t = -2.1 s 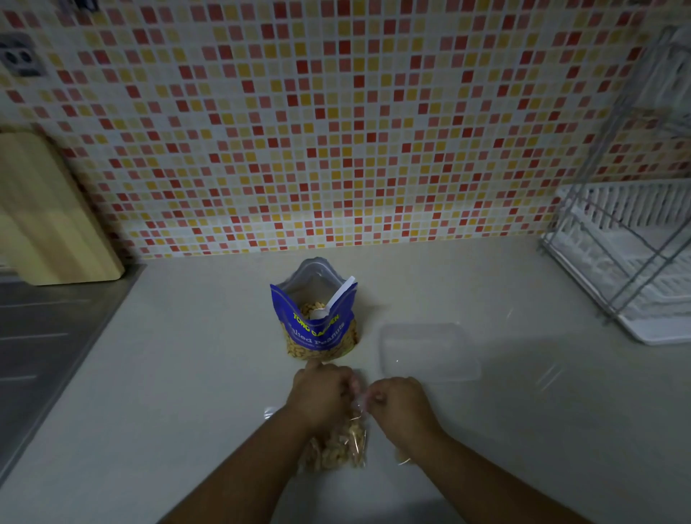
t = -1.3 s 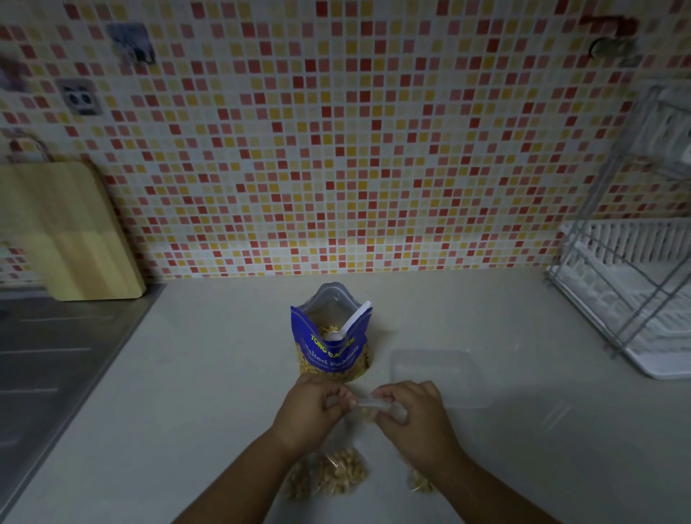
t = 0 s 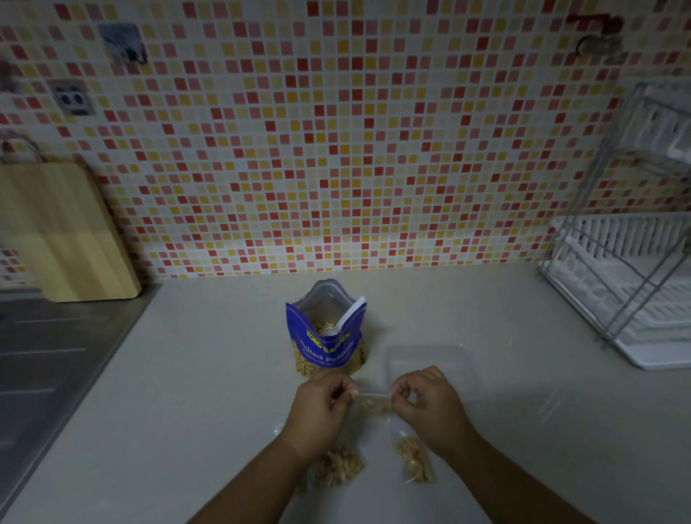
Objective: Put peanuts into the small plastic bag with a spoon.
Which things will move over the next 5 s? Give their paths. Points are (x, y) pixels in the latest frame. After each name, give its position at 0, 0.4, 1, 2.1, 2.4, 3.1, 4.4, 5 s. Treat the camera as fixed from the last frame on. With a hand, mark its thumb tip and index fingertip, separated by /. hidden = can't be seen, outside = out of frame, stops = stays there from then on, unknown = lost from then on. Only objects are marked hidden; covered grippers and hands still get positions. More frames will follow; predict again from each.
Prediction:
small plastic bag of peanuts: (374, 406) (391, 457) (384, 455) (379, 468) stops
small plastic bag of peanuts: (345, 462) (345, 462) (345, 462) (348, 431) (351, 421) (354, 410) (358, 444) (353, 459)
small plastic bag of peanuts: (326, 468) (326, 468) (326, 468) (326, 468) (326, 468) (326, 468) (326, 468) (323, 454)
left hand: (355, 391)/(356, 396) (359, 419)/(362, 423) (325, 406)/(332, 398) (326, 415)/(330, 418) (338, 406)/(340, 411) (339, 399)/(343, 400) (323, 411)/(333, 403) (310, 418)/(314, 420)
right hand: (394, 396)/(390, 398) (401, 420)/(402, 428) (386, 437)/(387, 424) (356, 405)/(352, 401) (348, 402)/(343, 399) (367, 401)/(363, 403) (383, 438)/(380, 434) (327, 427)/(331, 435)

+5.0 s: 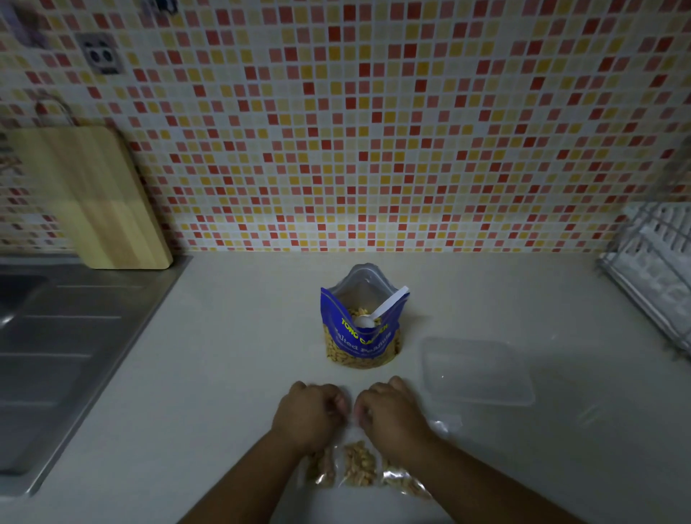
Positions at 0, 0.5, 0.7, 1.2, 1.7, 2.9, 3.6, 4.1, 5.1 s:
small plastic bag of peanuts: (357, 454) (364, 443) (367, 426) (369, 404) (376, 452) (363, 465) stops
small plastic bag of peanuts: (318, 465) (318, 465) (318, 465) (318, 465) (318, 465) (319, 441) (362, 376) (370, 368) (340, 447)
left hand: (341, 409)/(345, 411) (345, 406)/(349, 411) (350, 393)/(353, 389) (351, 379)/(351, 382) (344, 418)/(351, 422) (301, 414)/(305, 414) (360, 354)/(357, 358) (351, 338)/(359, 345) (322, 406)/(323, 416)
right hand: (359, 421)/(363, 429) (353, 397)/(353, 394) (360, 398)/(361, 399) (395, 388)/(388, 388) (390, 416)/(390, 422) (336, 393)/(332, 396) (358, 354)/(358, 349) (393, 349)/(394, 351) (369, 423)/(370, 426)

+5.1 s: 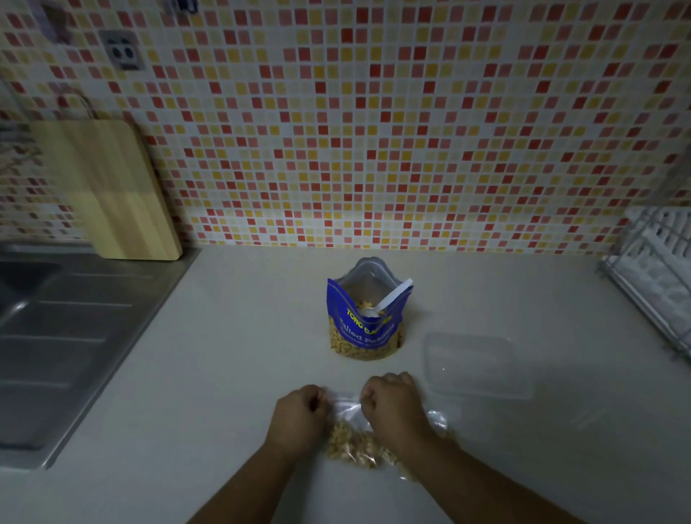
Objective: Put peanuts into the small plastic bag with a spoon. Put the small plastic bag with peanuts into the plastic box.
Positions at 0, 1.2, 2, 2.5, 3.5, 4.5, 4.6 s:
small plastic bag of peanuts: (406, 463) (406, 463) (406, 463) (406, 463) (406, 463) (426, 455) (426, 454)
small plastic bag of peanuts: (342, 432) hidden hidden hidden (359, 455) stops
small plastic bag of peanuts: (443, 431) (443, 431) (443, 431) (443, 431) (443, 431) (453, 459) (453, 461)
clear plastic box lid: (475, 364) (474, 359) (463, 358) (495, 334) (568, 405) hidden hidden
left hand: (326, 393)/(326, 403) (474, 398)/(444, 327) (448, 392)/(436, 317) (449, 395)/(437, 324) (443, 393)/(420, 369) (410, 416)/(412, 408) (411, 415)/(417, 408)
right hand: (371, 412)/(372, 413) (486, 375)/(490, 315) (484, 397)/(471, 327) (509, 364)/(511, 308) (524, 400)/(577, 376) (441, 436)/(452, 428) (436, 435)/(444, 428)

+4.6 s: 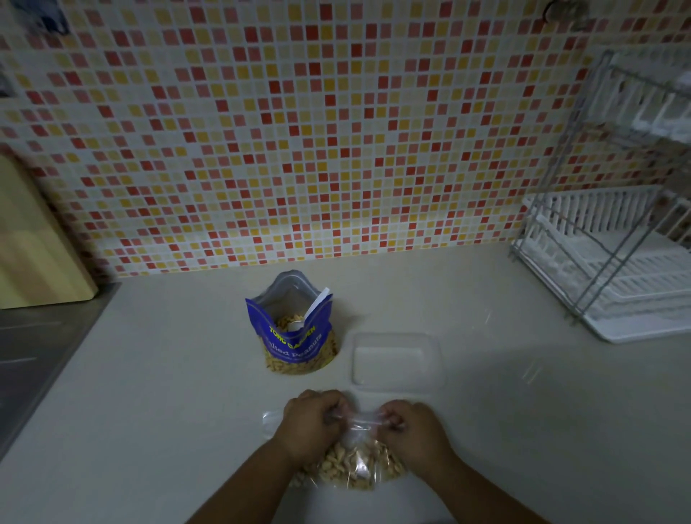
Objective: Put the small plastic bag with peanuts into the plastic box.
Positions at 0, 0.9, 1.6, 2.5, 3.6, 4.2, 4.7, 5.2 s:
small plastic bag of peanuts: (362, 457) (394, 353) (396, 370) (402, 363) hidden hidden hidden hidden
small plastic bag of peanuts: (303, 475) (303, 475) (303, 475) (303, 475) (346, 372) (403, 347) (407, 348) (416, 339)
left hand: (344, 421)/(351, 413) (379, 331)/(385, 335) (375, 344)/(380, 337) (319, 378)/(321, 380) (341, 369)/(346, 367) (385, 332)/(397, 330) (381, 344)/(396, 342) (380, 338)/(384, 319)
right hand: (372, 435)/(376, 428) (405, 327)/(407, 325) (409, 375)/(415, 352) (348, 376)/(353, 383) (362, 363)/(361, 369) (406, 332)/(408, 336) (410, 339)/(407, 344) (421, 340)/(432, 324)

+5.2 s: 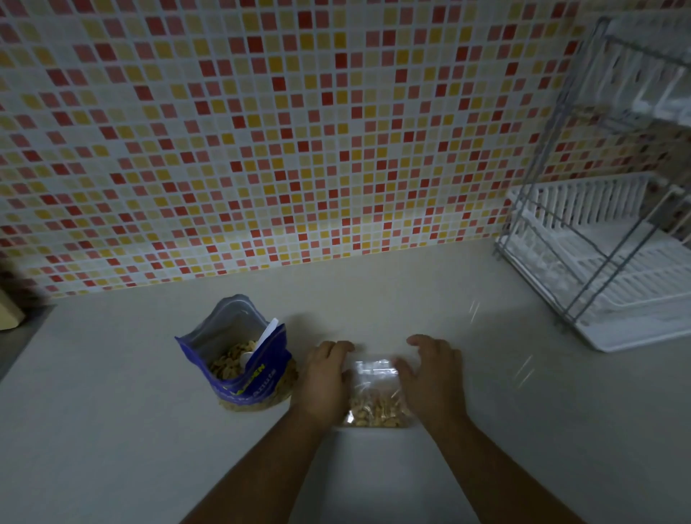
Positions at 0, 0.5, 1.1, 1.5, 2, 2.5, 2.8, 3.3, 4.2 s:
small plastic bag of peanuts: (376, 395) (359, 406) stops
clear plastic box lid: hidden (459, 394) (462, 398) (460, 393) (378, 337) (357, 383) (360, 384) (361, 390) (363, 393)
left hand: (348, 365)/(353, 341) (345, 360)/(352, 335) (339, 356)/(342, 327) (341, 354)/(343, 327) (326, 345)/(332, 329) (309, 380)/(319, 380) (310, 379)/(317, 377) (312, 388)/(322, 386) (311, 387)/(312, 372)
right hand: (396, 363)/(408, 344) (415, 391)/(457, 358) (422, 393)/(459, 355) (433, 384)/(455, 346) (401, 321)/(392, 301) (351, 363)/(337, 346) (362, 365)/(343, 352) (368, 358)/(340, 343) (367, 367)/(344, 340)

